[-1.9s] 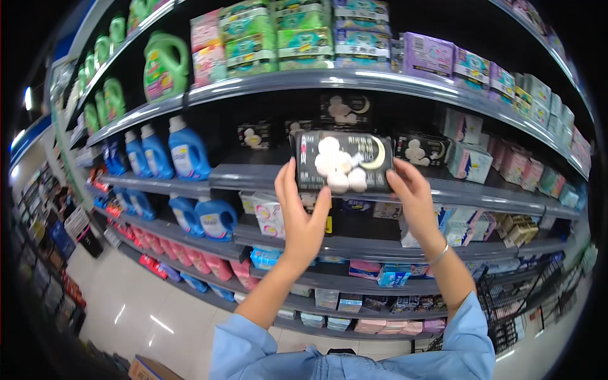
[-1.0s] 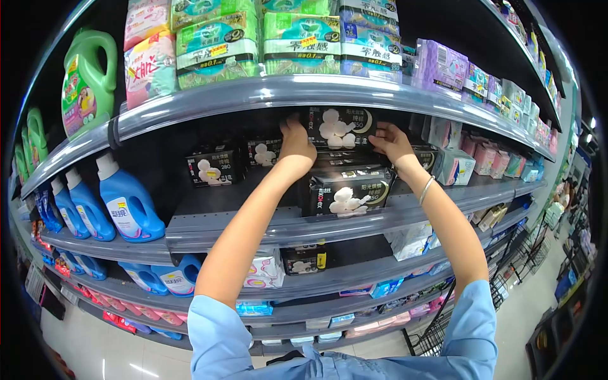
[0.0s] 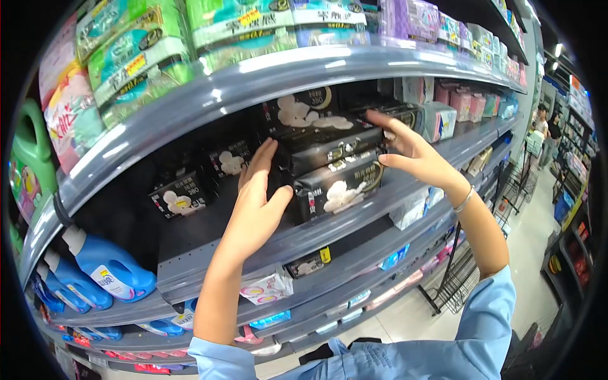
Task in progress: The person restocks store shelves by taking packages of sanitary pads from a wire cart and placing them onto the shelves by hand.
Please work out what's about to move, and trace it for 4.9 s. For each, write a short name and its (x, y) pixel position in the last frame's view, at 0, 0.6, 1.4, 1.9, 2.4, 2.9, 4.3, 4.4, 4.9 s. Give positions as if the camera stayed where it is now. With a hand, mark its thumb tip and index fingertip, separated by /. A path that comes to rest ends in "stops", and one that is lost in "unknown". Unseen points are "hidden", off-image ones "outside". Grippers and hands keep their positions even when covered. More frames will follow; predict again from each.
large black sanitary pad pack with moon (350): (328, 135) (318, 115) (307, 114) (304, 114) stops
left hand: (279, 190)/(271, 145) (275, 114)/(267, 114) (296, 128)/(258, 114) (293, 126)/(250, 110) (292, 124)/(245, 113) (282, 117)/(237, 123) (290, 296)/(266, 282) (345, 308)/(337, 286) (475, 349)/(480, 348)
right hand: (383, 158)/(372, 115) (345, 102)/(349, 102) (339, 110)/(345, 94) (335, 116)/(343, 97) (331, 119)/(337, 100) (347, 100)/(347, 99) (458, 196)/(451, 186) (471, 247)/(469, 241) (439, 378)/(448, 377)

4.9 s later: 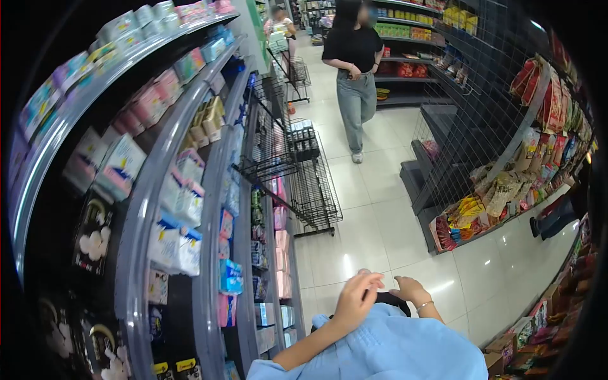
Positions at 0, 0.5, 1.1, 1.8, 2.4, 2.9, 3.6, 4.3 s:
small black sanitary pad pack (240): (314, 152) (314, 152) (314, 152) (314, 152) (314, 152) (315, 149) (318, 143) (287, 130)
left hand: (372, 286)/(376, 279) (337, 222)/(336, 220) (311, 160)/(302, 150) (309, 155)/(297, 145) (285, 143)/(274, 145) (283, 143)/(277, 147) (283, 142)/(277, 144) (298, 138)/(290, 121)
right hand: (390, 293)/(396, 280) (395, 237)/(398, 228) (372, 215)/(374, 207) (333, 177)/(337, 171) (329, 146)/(328, 145) (313, 148)/(319, 144) (315, 139)/(320, 136) (296, 119)/(283, 113)

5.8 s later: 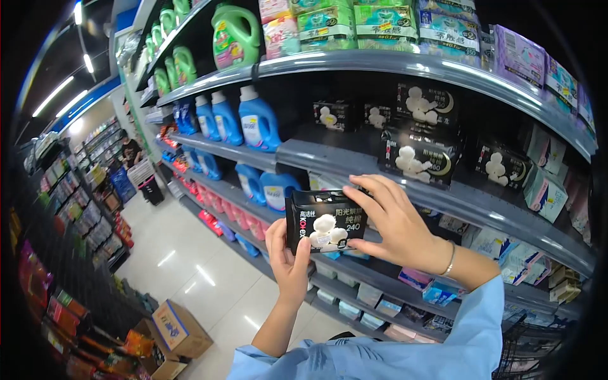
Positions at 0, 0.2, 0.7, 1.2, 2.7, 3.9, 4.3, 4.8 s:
small black sanitary pad pack (240): (328, 221) (329, 180) (351, 114) (371, 119) hidden hidden hidden hidden
left hand: (305, 240)/(289, 218) (312, 199)/(295, 179) (321, 149)/(317, 133) (325, 159)/(324, 144) outside (506, 379)/(516, 364) (512, 379)/(518, 372) (513, 379)/(516, 372)
right hand: (356, 242)/(351, 188) (347, 197)/(331, 150) (363, 124)/(356, 97) (382, 128)/(380, 106) outside unknown

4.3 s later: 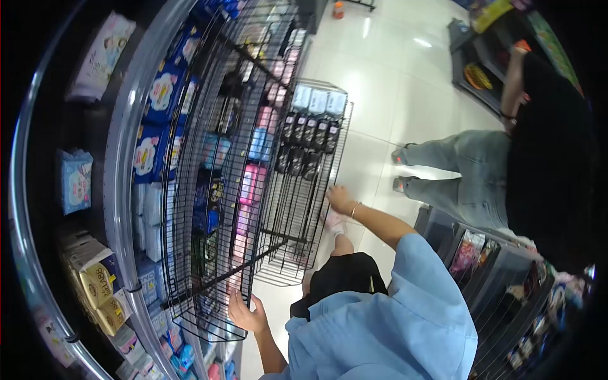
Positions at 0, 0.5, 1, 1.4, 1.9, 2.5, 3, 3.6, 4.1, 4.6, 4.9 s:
small black sanitary pad pack (240): (311, 165) (312, 170) (318, 209) (292, 305) outside outside outside outside outside outside outside
left hand: (249, 296)/(236, 292) (249, 293)/(237, 290) (252, 296)/(237, 294) (263, 363)/(247, 363) outside outside outside outside outside stops
right hand: (331, 203)/(329, 197) (312, 168)/(306, 163) (320, 218)/(318, 205) (297, 323)/(286, 314) outside outside outside outside outside outside outside

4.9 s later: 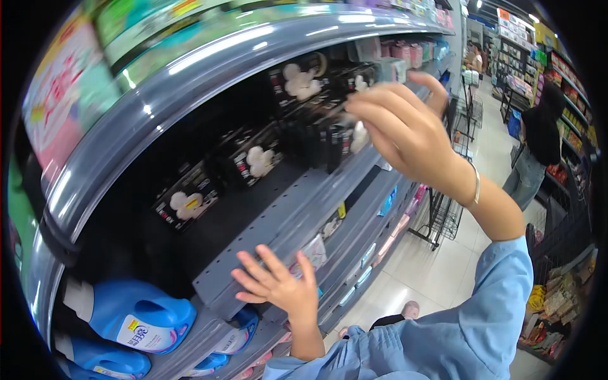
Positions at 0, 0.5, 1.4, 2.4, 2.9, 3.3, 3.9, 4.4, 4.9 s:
small black sanitary pad pack (240): (453, 174) (453, 174) (453, 174) (453, 174) (454, 174) (457, 175) (479, 184) (491, 219) (500, 269)
left hand: (295, 254)/(257, 245) (484, 187)/(475, 167) (477, 157)/(473, 147) (465, 150)/(457, 144) (461, 148)/(456, 148) (461, 149)/(456, 149) (475, 155)/(470, 149) (501, 216)/(492, 225) (515, 269)/(509, 285)
right hand: (373, 127)/(357, 113) (519, 246)/(519, 241) (496, 203)/(495, 200) (484, 175)/(482, 171) (458, 169)/(456, 168) (461, 168)/(458, 167) (485, 173)/(476, 173) (502, 203)/(494, 201) (515, 240)/(511, 238)

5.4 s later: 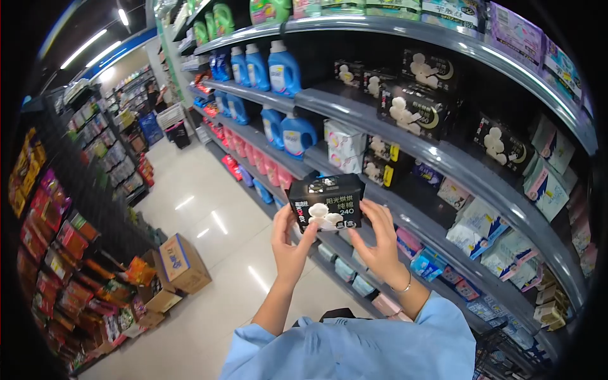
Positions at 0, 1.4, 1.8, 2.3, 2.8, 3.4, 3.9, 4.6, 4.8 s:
small black sanitary pad pack (240): (326, 203) (368, 85) (366, 89) (366, 89) hidden hidden hidden hidden hidden
left hand: (313, 225)/(295, 202) (354, 87)/(350, 77) (272, 67)/(282, 61) (367, 238)/(353, 242) unknown
right hand: (351, 232)/(361, 205) (380, 88)/(387, 73) (382, 144)/(379, 130) outside outside outside outside outside outside

